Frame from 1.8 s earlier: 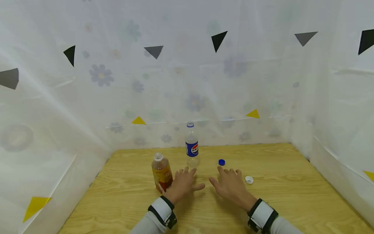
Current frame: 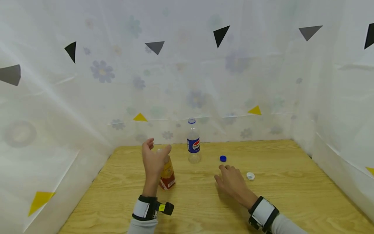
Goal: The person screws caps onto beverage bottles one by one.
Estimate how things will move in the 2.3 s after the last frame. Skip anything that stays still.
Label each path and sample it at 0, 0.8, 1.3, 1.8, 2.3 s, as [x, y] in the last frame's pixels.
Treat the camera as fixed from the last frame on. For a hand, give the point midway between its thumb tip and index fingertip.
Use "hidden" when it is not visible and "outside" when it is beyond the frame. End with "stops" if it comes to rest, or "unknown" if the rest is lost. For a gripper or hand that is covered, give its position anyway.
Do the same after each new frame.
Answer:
amber iced tea bottle: [167, 172] [165, 170] [165, 168] [180, 162] [191, 164]
left hand: [163, 141] [165, 162] [167, 160] [183, 153] [198, 157]

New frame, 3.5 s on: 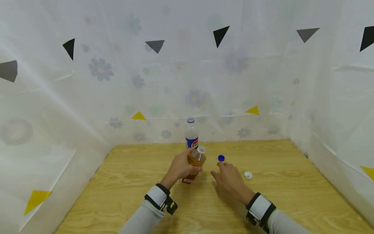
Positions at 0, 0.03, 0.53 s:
right hand: [217, 169] [217, 169] [224, 157]

